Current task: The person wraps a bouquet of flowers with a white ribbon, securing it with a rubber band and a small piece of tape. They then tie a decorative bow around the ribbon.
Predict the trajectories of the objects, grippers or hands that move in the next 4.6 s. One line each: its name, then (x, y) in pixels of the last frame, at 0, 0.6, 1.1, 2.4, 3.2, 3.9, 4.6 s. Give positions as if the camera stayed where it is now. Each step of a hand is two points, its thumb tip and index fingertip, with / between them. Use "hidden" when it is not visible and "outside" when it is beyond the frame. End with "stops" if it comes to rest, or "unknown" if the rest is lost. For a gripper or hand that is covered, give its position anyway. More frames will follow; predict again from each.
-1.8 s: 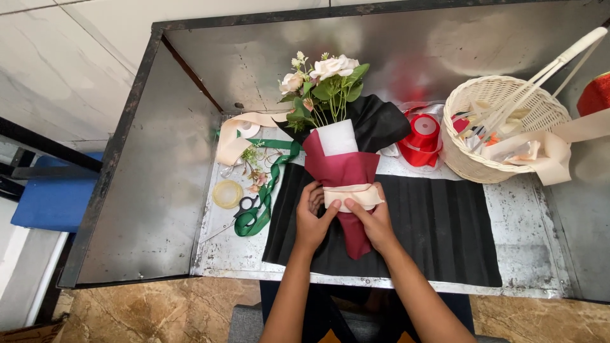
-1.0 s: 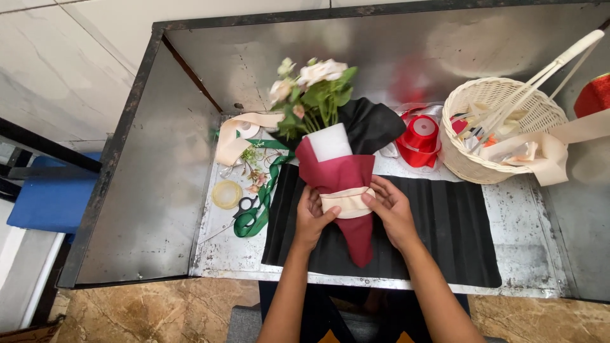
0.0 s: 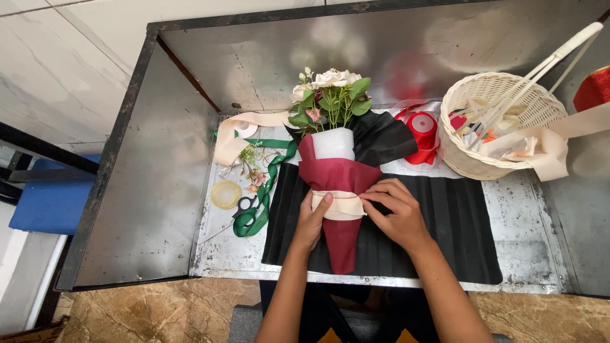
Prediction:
right hand: (361, 200)/(360, 197) (373, 195)/(364, 197) (362, 202)/(360, 199) (369, 191)/(365, 189) (369, 197)/(366, 193) (366, 197)/(362, 192) (363, 197)/(357, 189)

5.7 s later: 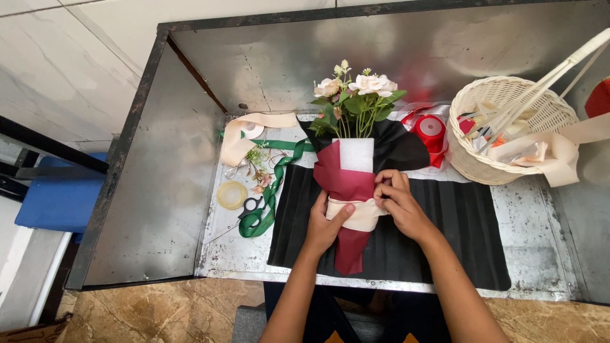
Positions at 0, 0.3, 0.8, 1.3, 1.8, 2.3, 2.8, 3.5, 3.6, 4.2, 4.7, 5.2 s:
left hand: (355, 207)/(338, 180) (352, 204)/(332, 178) (353, 195)/(340, 181) (344, 211)/(347, 204) (342, 213)/(344, 205) (337, 200)/(339, 197) (337, 199)/(340, 193) (337, 197)/(341, 193) (336, 198)/(340, 194) (341, 194)/(342, 194) (340, 189)/(341, 189) (342, 210)/(342, 201)
right hand: (378, 201)/(380, 206) (381, 193)/(375, 188) (373, 202)/(369, 198) (360, 209)/(356, 204) (359, 211)/(358, 205) (361, 199)/(357, 196) (358, 196)/(359, 193) (359, 197)/(357, 194) (359, 195)/(356, 193) (362, 197)/(361, 194) (364, 193)/(362, 189) (359, 214)/(359, 208)

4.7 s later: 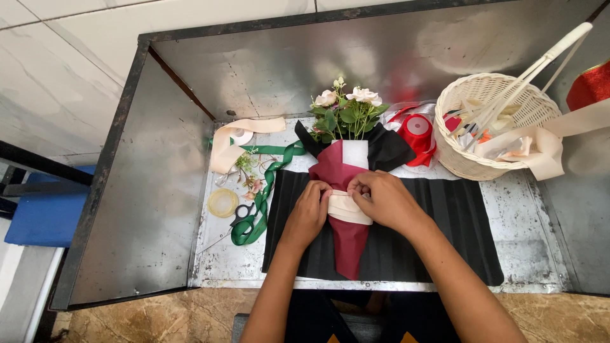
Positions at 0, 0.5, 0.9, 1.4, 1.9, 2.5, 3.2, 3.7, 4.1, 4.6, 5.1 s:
left hand: (329, 193)/(331, 192) (331, 214)/(331, 205) (334, 211)/(334, 200) (337, 205)/(336, 195) (322, 202)/(328, 196) (325, 195)/(329, 194) (324, 192)/(317, 188) (331, 195)/(329, 187) (331, 192)/(332, 190) (330, 214)/(332, 205) (325, 208)/(330, 201)
right hand: (353, 196)/(351, 192) (349, 217)/(349, 211) (350, 211)/(351, 208) (350, 196)/(349, 194) (358, 200)/(352, 198) (371, 188)/(365, 182) (369, 187)/(366, 183) (370, 202)/(367, 197) (370, 192)/(368, 188) (375, 198)/(370, 193) (374, 190)/(371, 185)

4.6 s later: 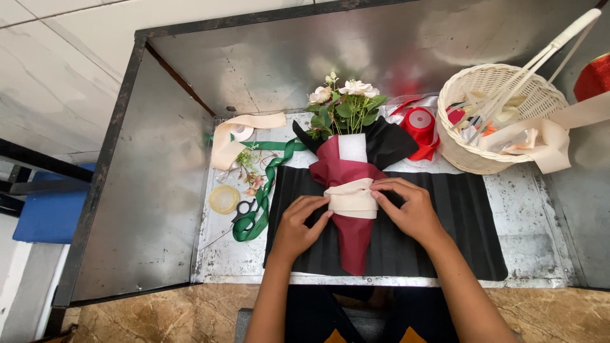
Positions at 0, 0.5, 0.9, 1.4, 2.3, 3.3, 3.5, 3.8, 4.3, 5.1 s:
left hand: (330, 210)/(332, 201) (325, 204)/(330, 197) (324, 193)/(327, 187) (321, 185)/(327, 183) (325, 199)/(325, 193) (333, 215)/(326, 207) (332, 212)/(326, 207) stops
right hand: (375, 194)/(370, 189) (375, 186)/(371, 181) (372, 186)/(370, 175) (373, 184)/(370, 178) (370, 196)/(368, 188) (364, 221)/(373, 207) (367, 213)/(370, 206) (369, 210)/(369, 200) (371, 198)/(369, 193) (371, 208)/(368, 205)

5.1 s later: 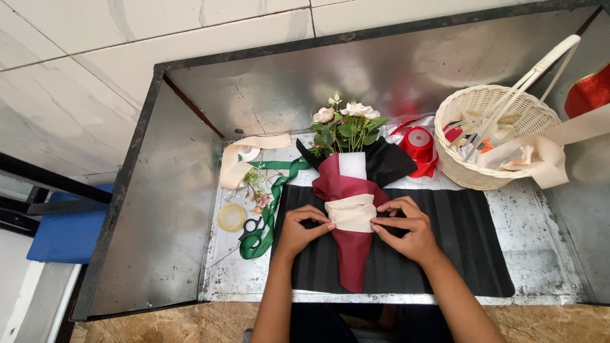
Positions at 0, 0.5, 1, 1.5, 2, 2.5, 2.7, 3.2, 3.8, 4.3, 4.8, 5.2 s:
flower bouquet in maroon and black wrap with cream ribbon: (349, 186) (350, 185) (351, 185) (351, 191) (334, 196) (343, 194) (344, 195) (344, 194) (343, 192) stops
left hand: (334, 227)/(330, 223) (336, 228)/(331, 223) (330, 203)/(327, 213) (341, 222)/(334, 211) (315, 227)/(334, 218) (333, 226)/(330, 216) (339, 223)/(333, 217) (347, 224)/(328, 214) (343, 219)/(330, 212) (341, 228)/(327, 211) (334, 223)/(327, 210) (332, 219)/(329, 210)
right hand: (374, 224)/(371, 220) (375, 216)/(373, 210) (377, 213)/(378, 214) (367, 237)/(377, 219) (361, 238)/(361, 233) (373, 230)/(369, 223) (374, 222)/(368, 210) (369, 214)/(366, 209) (370, 234)/(369, 229) (365, 221)/(369, 211) (364, 224)/(369, 215) (368, 220)/(368, 214)

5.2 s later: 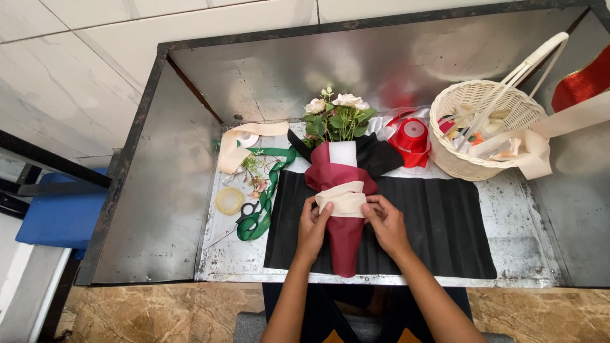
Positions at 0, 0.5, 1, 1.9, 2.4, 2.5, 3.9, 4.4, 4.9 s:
left hand: (328, 203)/(325, 196) (336, 211)/(325, 194) (330, 206)/(326, 197) (334, 206)/(329, 208) stops
right hand: (363, 206)/(363, 200) (370, 203)/(363, 195) (367, 209)/(364, 201) (368, 203)/(365, 201) (368, 208)/(364, 206) (368, 208)/(364, 206) (361, 208)/(361, 206) (363, 211)/(361, 212) (363, 210)/(360, 215)

